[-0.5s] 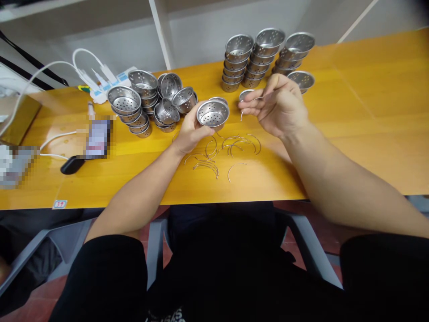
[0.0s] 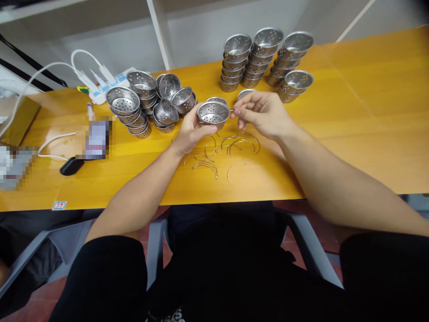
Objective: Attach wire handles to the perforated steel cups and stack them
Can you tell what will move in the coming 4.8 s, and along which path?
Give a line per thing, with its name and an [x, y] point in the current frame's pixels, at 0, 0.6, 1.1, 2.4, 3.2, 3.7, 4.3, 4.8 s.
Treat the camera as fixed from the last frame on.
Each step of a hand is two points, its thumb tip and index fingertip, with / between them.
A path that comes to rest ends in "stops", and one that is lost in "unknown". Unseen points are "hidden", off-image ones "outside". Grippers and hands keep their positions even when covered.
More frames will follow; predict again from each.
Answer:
perforated steel cup: [213, 115] [218, 120] [222, 123] [223, 126] [216, 122] [215, 123] [213, 116] [217, 119]
curved wire handle: [236, 110] [231, 109] [230, 114] [223, 121] [218, 125] [217, 127] [219, 117] [218, 110]
left hand: [211, 132]/[214, 107] [219, 138]/[218, 109] [221, 145]/[222, 112] [232, 150]/[222, 116] [227, 142]/[220, 115] [227, 142]/[220, 114] [222, 135]/[213, 103] [224, 138]/[217, 102]
right hand: [229, 113]/[236, 109] [226, 117]/[237, 110] [221, 118]/[230, 116] [220, 123]/[221, 123] [218, 132]/[228, 126] [216, 135]/[226, 127] [221, 127]/[222, 123] [222, 136]/[209, 126]

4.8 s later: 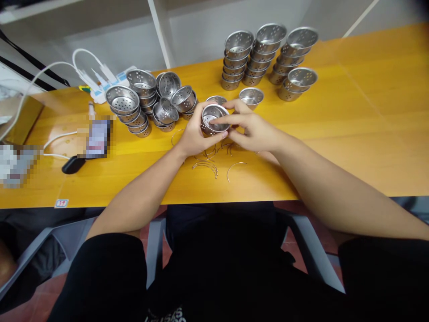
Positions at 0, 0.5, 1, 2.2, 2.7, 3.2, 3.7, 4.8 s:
perforated steel cup: [215, 119] [212, 115] [232, 86] [219, 97] stops
perforated steel cup: [251, 98] [251, 98] hidden [246, 99] [217, 116] [212, 110] [212, 110] [209, 114]
left hand: [223, 138]/[217, 101] [222, 132]/[214, 96] [220, 127]/[208, 97] [218, 131]/[219, 122] [225, 132]/[217, 100] [221, 124]/[208, 94] [221, 126]/[208, 95] [221, 136]/[209, 101]
right hand: [222, 136]/[208, 126] [218, 132]/[222, 119] [227, 106]/[229, 86] [239, 104]/[242, 101] [217, 136]/[211, 112] [233, 147]/[231, 137] [229, 141]/[232, 142] [229, 137]/[228, 141]

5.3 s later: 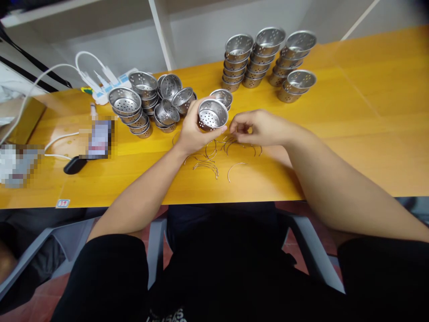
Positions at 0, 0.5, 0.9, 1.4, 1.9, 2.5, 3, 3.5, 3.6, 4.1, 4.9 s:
perforated steel cup: [212, 115] [212, 112] [215, 118] [219, 122] [215, 124] [217, 123] [217, 123] [214, 115] stops
curved wire handle: [232, 135] [240, 112] [233, 104] [229, 113] [223, 121] [219, 126] [219, 126] [223, 112] [221, 110] stops
left hand: [223, 132]/[213, 99] [217, 131]/[208, 98] [222, 136]/[214, 105] [232, 144]/[220, 111] [229, 133]/[221, 119] [232, 139]/[221, 116] [230, 139]/[222, 115] [223, 130]/[214, 103] [221, 127]/[212, 100] [218, 128]/[208, 95] [219, 130]/[211, 98]
right hand: [235, 140]/[232, 137] [229, 122]/[238, 114] [227, 111]/[233, 109] [220, 117]/[223, 114] [224, 118]/[228, 121] [221, 126]/[229, 123] [219, 126]/[229, 123] [222, 125]/[224, 109] [221, 125]/[222, 113] [220, 127]/[214, 116] [225, 124]/[216, 119]

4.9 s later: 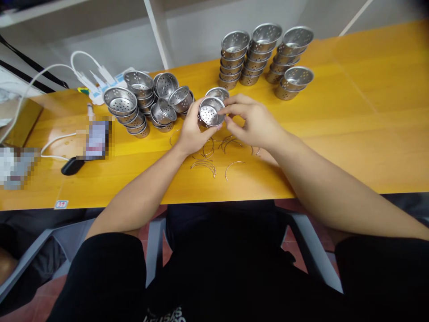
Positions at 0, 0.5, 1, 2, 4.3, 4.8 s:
perforated steel cup: [211, 112] [214, 109] [215, 111] [245, 77] [220, 92] [220, 92]
perforated steel cup: [298, 78] [298, 78] [298, 78] [298, 78] [303, 71] [224, 112]
left hand: [217, 129]/[208, 97] [218, 130]/[211, 94] [220, 131]/[214, 96] [218, 126]/[205, 95] [214, 128]/[216, 124] [228, 133]/[219, 98]
right hand: [221, 123]/[212, 118] [217, 119]/[211, 112] [216, 122]/[209, 114] [237, 101]/[228, 76] [286, 85]/[311, 58] [215, 135]/[221, 78]

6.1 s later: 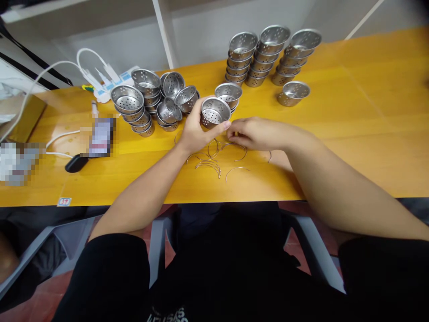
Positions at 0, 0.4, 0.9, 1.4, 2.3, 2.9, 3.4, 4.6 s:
perforated steel cup: [216, 112] [214, 113] [212, 111] [210, 110] [217, 116] [224, 122] stops
curved wire handle: [231, 141] [233, 133] [234, 121] [235, 110] [240, 103] [234, 112] [232, 114] [224, 125]
left hand: [228, 124]/[215, 99] [224, 134]/[213, 97] [216, 132]/[210, 96] [213, 130]/[206, 97] [222, 129]/[212, 101] [227, 141]/[220, 110] [227, 142]/[222, 109] [233, 141]/[228, 114]
right hand: [230, 143]/[234, 143] [229, 139]/[232, 138] [226, 128]/[231, 127] [227, 121]/[232, 119] [237, 104]/[242, 106] [225, 114]/[231, 118] [223, 116]/[230, 117] [228, 125]/[236, 124]

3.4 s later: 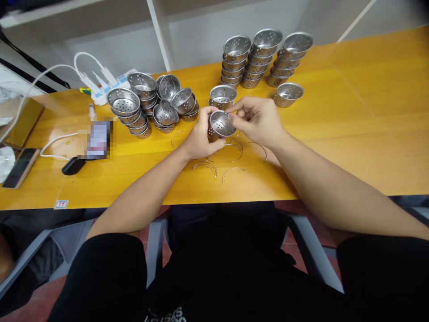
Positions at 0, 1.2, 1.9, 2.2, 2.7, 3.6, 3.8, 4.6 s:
perforated steel cup: [221, 124] [218, 125] [217, 121] [215, 120] [216, 120] [218, 119] [218, 119] [220, 104]
curved wire handle: [227, 115] [219, 126] [223, 120] [220, 118] [218, 116] [218, 118] [218, 118] hidden
left hand: [223, 143]/[218, 111] [229, 143]/[224, 116] [223, 141]/[218, 109] [221, 138]/[214, 105] [224, 138]/[218, 105] [224, 141]/[218, 102] [223, 143]/[219, 105] [219, 131]/[215, 101]
right hand: [218, 118]/[225, 119] [222, 127]/[231, 125] [226, 119]/[225, 113] [222, 128]/[221, 122] [219, 139]/[212, 128] [218, 144]/[216, 106] [218, 143]/[216, 107] [219, 129]/[220, 93]

